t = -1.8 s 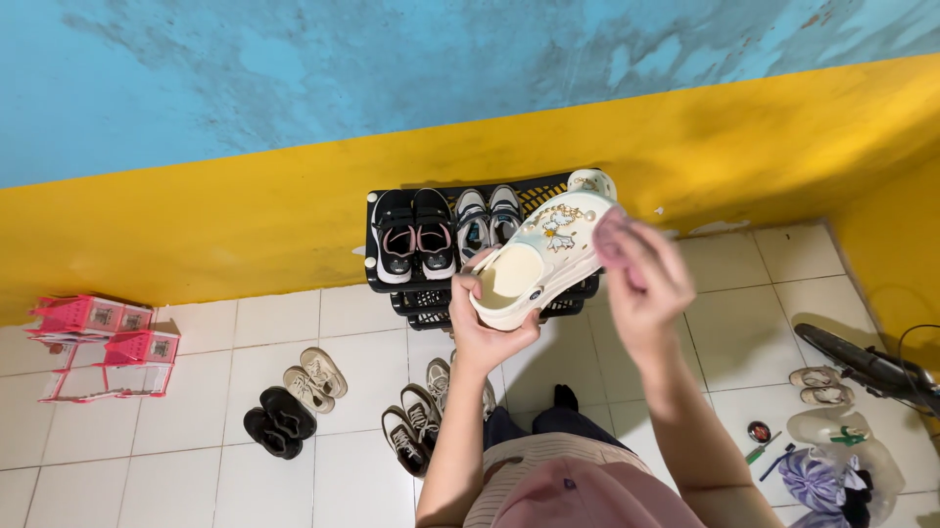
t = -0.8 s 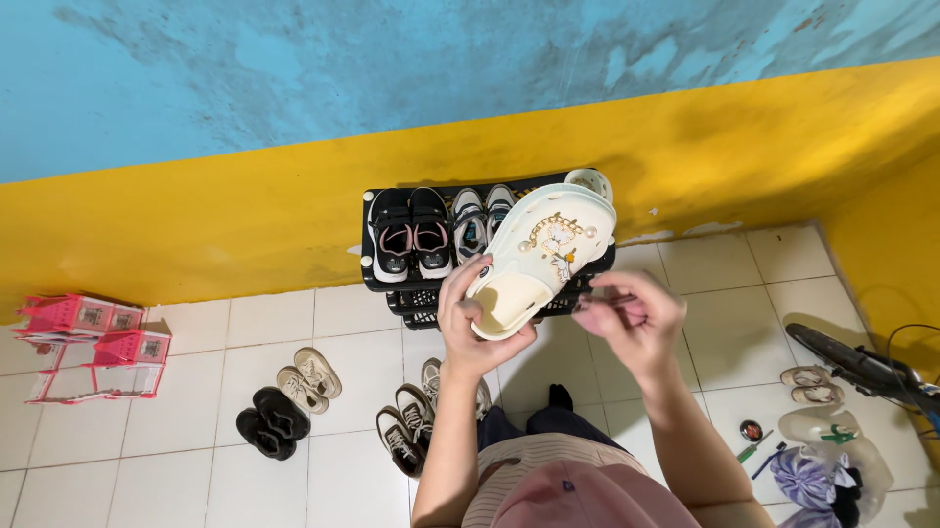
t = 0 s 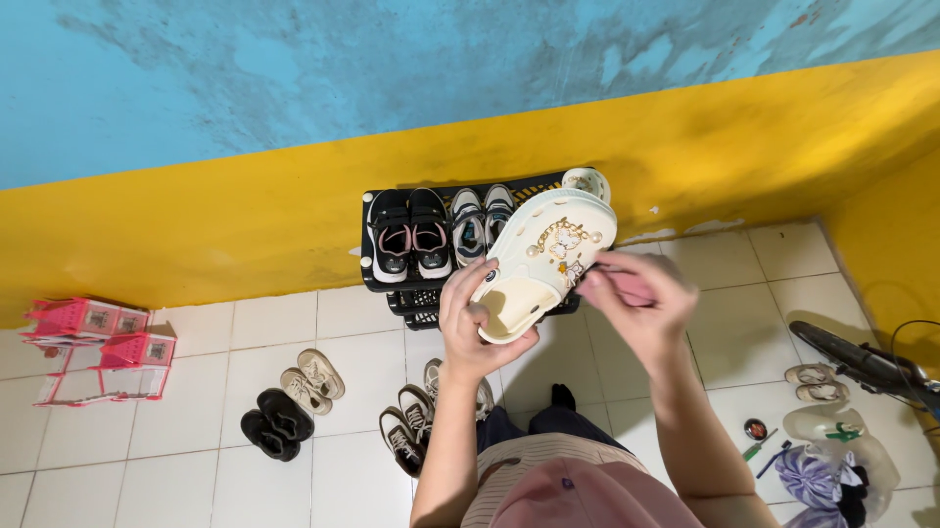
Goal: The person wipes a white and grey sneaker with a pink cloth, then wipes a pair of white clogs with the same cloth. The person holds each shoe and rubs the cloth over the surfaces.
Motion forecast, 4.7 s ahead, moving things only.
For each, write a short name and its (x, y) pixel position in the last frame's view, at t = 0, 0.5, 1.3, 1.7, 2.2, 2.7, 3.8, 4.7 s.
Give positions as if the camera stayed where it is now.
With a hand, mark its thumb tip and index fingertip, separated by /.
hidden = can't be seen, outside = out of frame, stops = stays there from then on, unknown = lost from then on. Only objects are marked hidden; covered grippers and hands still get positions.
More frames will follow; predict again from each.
white clog with charms: (543, 264) (544, 269) (556, 270) (569, 277) (573, 275) (557, 281) (546, 284) (563, 309)
pink cloth: (624, 286) (609, 265) (612, 254) (580, 277) (557, 275) (565, 267) (627, 253) (589, 277)
left hand: (527, 312)/(486, 324) (530, 317)/(488, 330) (560, 329)/(517, 321) (559, 319)/(542, 330) (547, 318)/(541, 336) (545, 315)/(535, 330) (537, 335)/(497, 337) (559, 364)/(521, 344)
right hand: (589, 273)/(590, 261) (615, 268)/(613, 254) (614, 253)/(605, 235) (577, 277)/(571, 260) (563, 277)/(554, 259) (567, 273)/(555, 252) (612, 232)/(613, 222) (598, 278)/(563, 272)

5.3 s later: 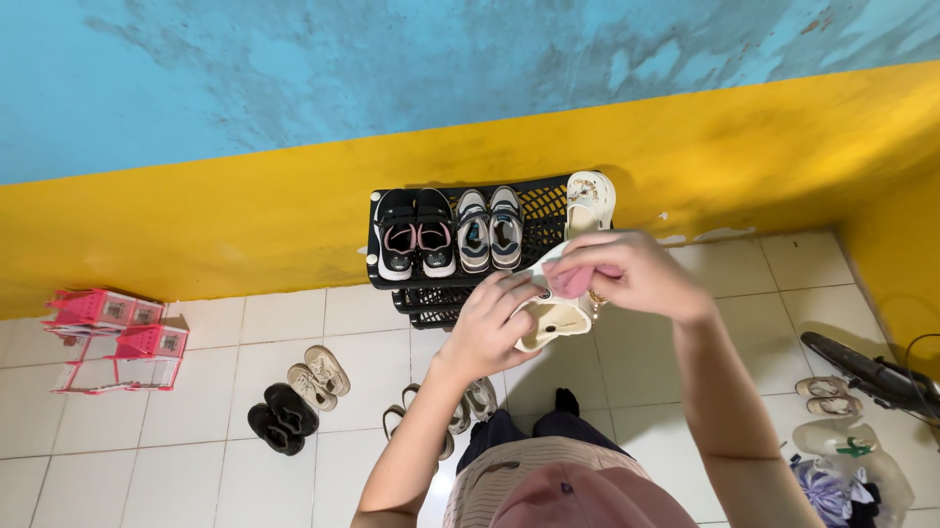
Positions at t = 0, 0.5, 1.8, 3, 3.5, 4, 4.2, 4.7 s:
white clog with charms: (558, 301) (560, 299) (533, 259) (535, 263) (536, 263) (535, 264) (537, 267) (533, 258)
pink cloth: (573, 277) (585, 270) (594, 273) (580, 275) (571, 290) (566, 310) (577, 310) (588, 284)
left hand: (555, 339)/(523, 327) (554, 345)/(520, 332) (518, 308)/(471, 303) (534, 310)/(480, 310) (528, 314)/(477, 316) (522, 313)/(473, 321) (521, 320)/(482, 332) (530, 305)/(522, 272)
right hand: (583, 275)/(552, 274) (599, 270)/(560, 270) (592, 272)/(593, 255) (575, 277)/(577, 262) (564, 289)/(564, 276) (558, 303)/(555, 293) (569, 301)/(559, 279) (577, 279)/(578, 256)

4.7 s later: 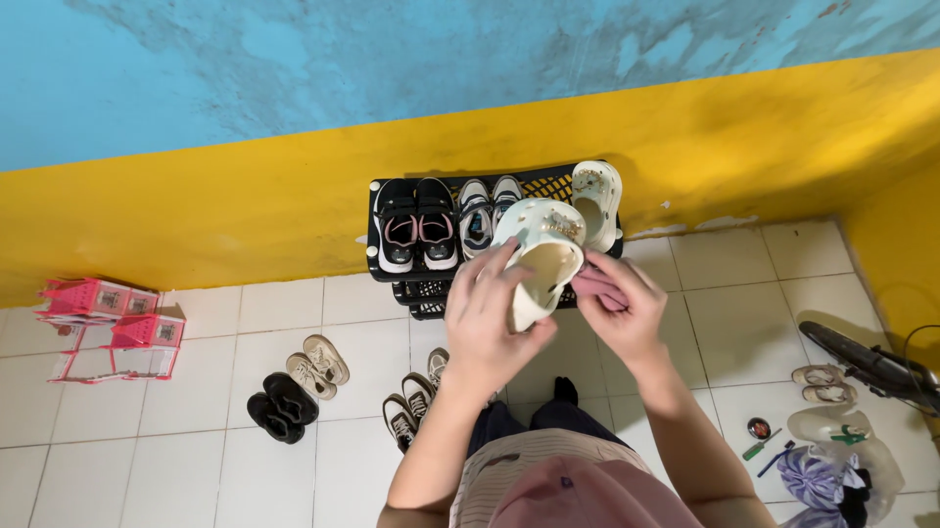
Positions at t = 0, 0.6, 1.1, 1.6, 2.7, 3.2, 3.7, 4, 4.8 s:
pink cloth: (596, 285) (595, 276) (591, 275) (590, 280) (600, 264) (586, 265) (587, 264) (619, 265) (605, 280)
left hand: (538, 306)/(530, 274) (546, 297)/(540, 248) (544, 286)/(524, 230) (529, 286)/(496, 234) (564, 318)/(548, 319) (569, 307)/(557, 316) (567, 320)/(554, 313) (547, 308)/(518, 298) (557, 327)/(525, 313)
right hand: (585, 279)/(586, 256) (576, 276)/(579, 249) (576, 275)/(581, 242) (568, 280)/(577, 241) (574, 264)/(593, 243) (585, 257)/(581, 254) (575, 259)/(579, 253) (568, 273)/(598, 236) (589, 278)/(573, 246)

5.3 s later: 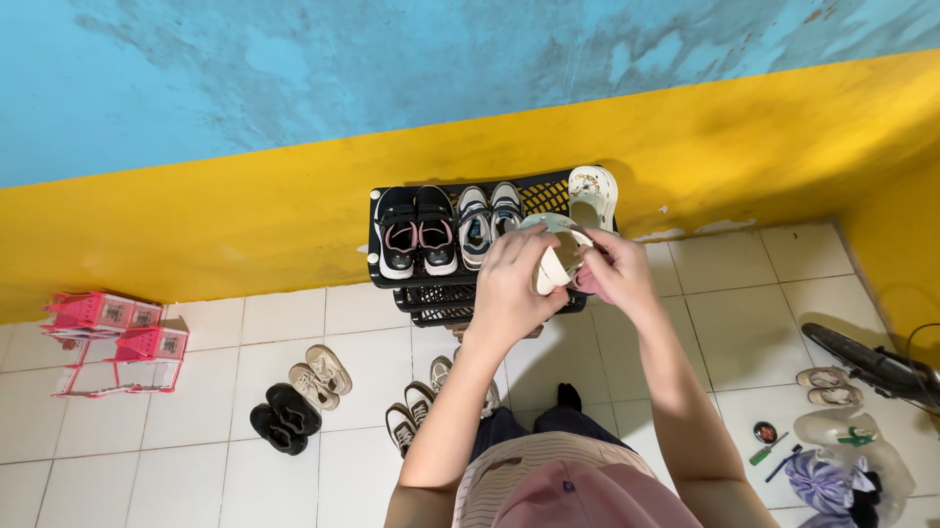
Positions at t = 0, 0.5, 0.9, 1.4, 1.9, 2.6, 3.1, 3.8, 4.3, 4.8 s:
pink cloth: (590, 279) (590, 283) (590, 278) (605, 293) (614, 295) (666, 263) (654, 266) (637, 267) (620, 248) (634, 234)
left hand: (556, 287)/(558, 243) (557, 290)/(559, 244) (553, 290)/(544, 257) (559, 303)/(523, 303) (556, 306)/(519, 308) (542, 291)/(501, 296) (533, 286)/(500, 289) (535, 278)/(513, 282) (555, 296)/(514, 298) (546, 292)/(498, 285)
right hand: (580, 249)/(572, 233) (591, 253)/(574, 251) (588, 255)/(581, 238) (574, 283)/(587, 265) (576, 300)/(597, 276) (692, 255)/(702, 227) (672, 261)/(685, 238) (647, 265)/(660, 237) (602, 252)/(610, 226) (635, 230)/(636, 207)

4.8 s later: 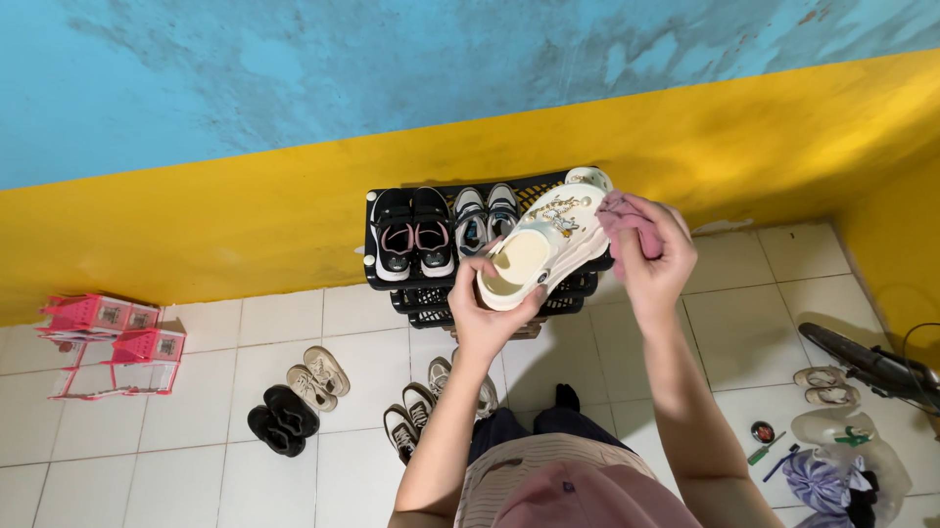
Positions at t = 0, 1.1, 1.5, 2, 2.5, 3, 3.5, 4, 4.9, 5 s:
white clog with charms: (545, 246) (543, 244) (551, 246) (549, 263) (550, 276) (552, 265) (547, 265) (546, 262) stops
pink cloth: (629, 229) (585, 262) (583, 258) (585, 244) (583, 235) (597, 218) (605, 219) (616, 220) (557, 264) (583, 250)
left hand: (542, 287)/(494, 281) (544, 291)/(510, 268) (552, 300)/(534, 299) (552, 308)/(540, 323) (552, 306)/(541, 329) (547, 313)/(535, 327) (551, 325)/(531, 320) (539, 310)/(506, 310) (530, 283)/(492, 268) (526, 285)/(489, 271)
right hand: (629, 224)/(630, 201) (571, 259)/(571, 243) (569, 259)/(562, 241) (574, 244)/(567, 232) (576, 235)/(573, 216) (580, 215)/(582, 196) (587, 218)/(590, 200) (609, 210)/(610, 192) (544, 274)/(542, 257) (562, 249)/(563, 235)

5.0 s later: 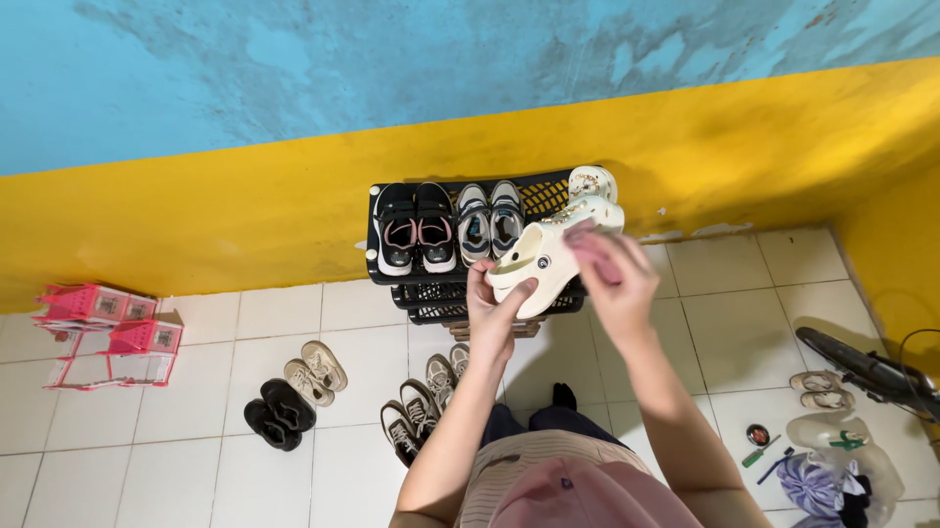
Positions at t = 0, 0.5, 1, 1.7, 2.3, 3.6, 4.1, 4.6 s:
white clog with charms: (549, 255) (548, 242) (552, 240) (564, 251) (496, 254) (497, 251) (511, 260) (526, 265)
pink cloth: (592, 249) (552, 279) (572, 270) (611, 251) (619, 251) (588, 269) (595, 280) (589, 278)
left hand: (533, 283)/(495, 267) (519, 278)/(488, 267) (524, 283)/(490, 265) (541, 295)/(497, 247) (509, 252)/(470, 234) (475, 257)/(475, 241) (462, 244)/(486, 222) (485, 247)/(528, 233)
right hand: (571, 248)/(573, 234) (539, 284)/(539, 268) (557, 271)/(558, 257) (596, 258)/(597, 232) (598, 248)/(617, 222) (581, 248)/(586, 249) (587, 255)/(589, 254) (570, 275)/(578, 261)

